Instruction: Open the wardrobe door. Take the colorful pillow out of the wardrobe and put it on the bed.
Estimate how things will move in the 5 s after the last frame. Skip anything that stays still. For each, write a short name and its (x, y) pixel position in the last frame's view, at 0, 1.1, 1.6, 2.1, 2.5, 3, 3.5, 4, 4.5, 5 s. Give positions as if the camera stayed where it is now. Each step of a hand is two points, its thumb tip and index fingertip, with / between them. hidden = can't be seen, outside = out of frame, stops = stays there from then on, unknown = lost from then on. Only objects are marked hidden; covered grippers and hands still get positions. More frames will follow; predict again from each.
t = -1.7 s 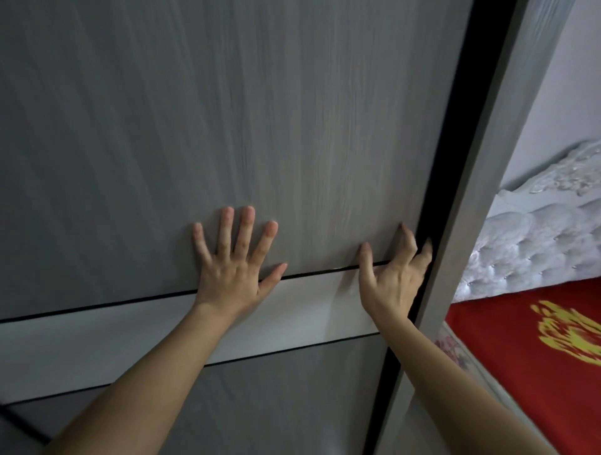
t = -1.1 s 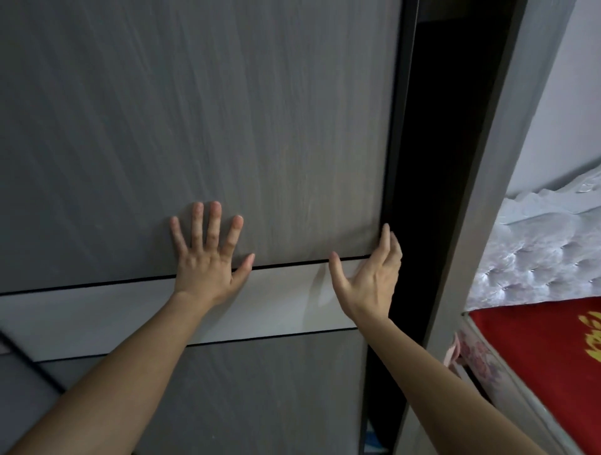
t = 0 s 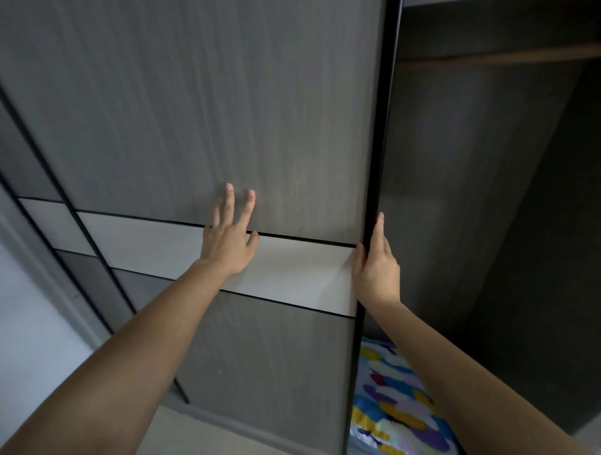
gray sliding wardrobe door: (221, 178) (167, 200) (231, 361) stops
colorful patterned pillow: (394, 399) (394, 399) (394, 399) (394, 399) (394, 399) (394, 399) (368, 385) (390, 374) (410, 454) outside
left hand: (256, 232)/(250, 191) (184, 243)/(166, 203) (284, 228)/(289, 202) (403, 299)/(408, 279) (402, 332)/(399, 317) (361, 412)/(364, 388) (352, 410)/(360, 392) (360, 350)/(369, 343) (382, 408)/(386, 411) outside
right hand: (360, 246)/(382, 213) (238, 234)/(253, 204) (335, 258)/(350, 235) (477, 327)/(497, 309) (452, 352)/(462, 338) (389, 434)/(399, 410) (394, 420)/(392, 407) (405, 377)/(405, 358) outside/(433, 448) outside

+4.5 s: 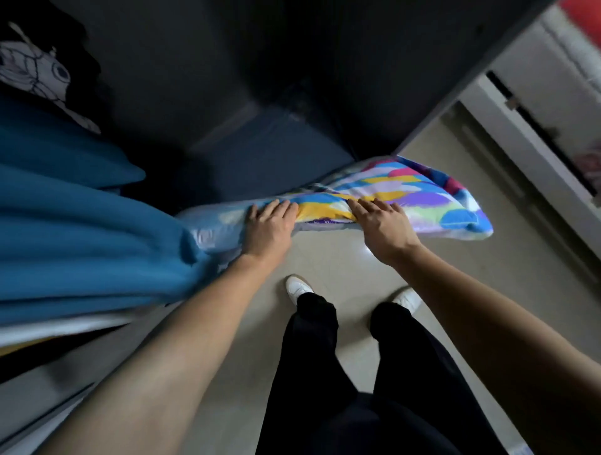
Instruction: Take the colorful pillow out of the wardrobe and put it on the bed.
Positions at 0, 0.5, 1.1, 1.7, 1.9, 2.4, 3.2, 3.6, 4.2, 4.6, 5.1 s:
colorful patterned pillow: (331, 205) (498, 257) outside outside outside outside outside outside outside outside outside
left hand: (287, 222)/(291, 214) (505, 264)/(510, 247) outside unknown
right hand: (369, 221)/(353, 195) outside/(599, 265) unknown

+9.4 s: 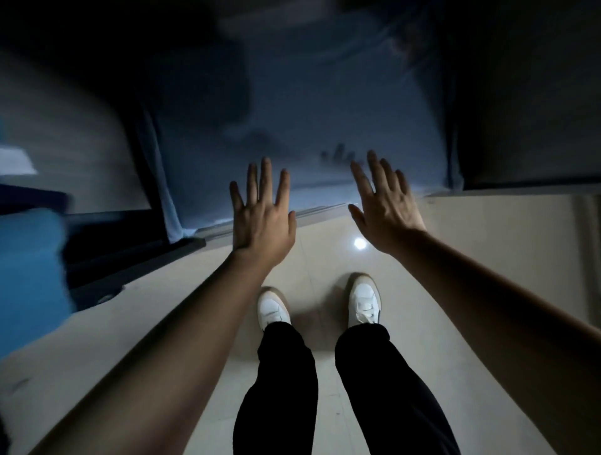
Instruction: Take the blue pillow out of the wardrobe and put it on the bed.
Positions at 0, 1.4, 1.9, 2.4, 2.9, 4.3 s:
plain blue pillow: (300, 122) (341, 219) (440, 355) hidden hidden hidden
left hand: (293, 211)/(282, 168) (291, 245)/(305, 226) (351, 389)/(389, 354) unknown
right hand: (351, 204)/(359, 159) (417, 276)/(394, 242) outside/(581, 407) unknown

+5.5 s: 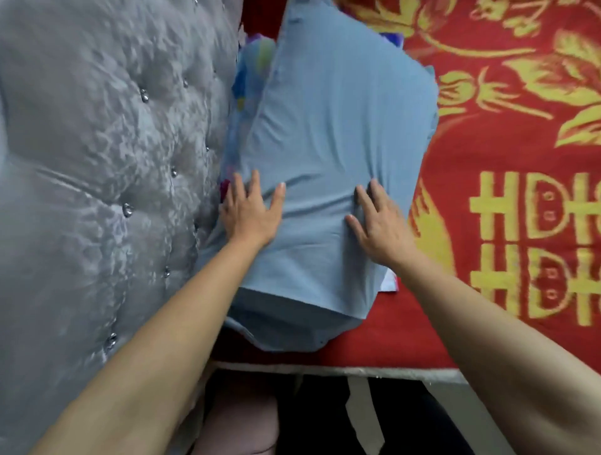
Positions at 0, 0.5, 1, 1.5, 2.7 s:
plain blue pillow: (324, 178) (329, 189) (327, 147) (319, 159) (309, 167)
left hand: (279, 186)/(251, 171) (284, 209)/(275, 198) (259, 153)/(247, 138) (286, 229)/(263, 208) (286, 243)/(263, 220)
right hand: (351, 214)/(365, 184) (361, 213)/(405, 209) (388, 155)/(419, 136) (359, 209)/(386, 184) (346, 240)/(359, 210)

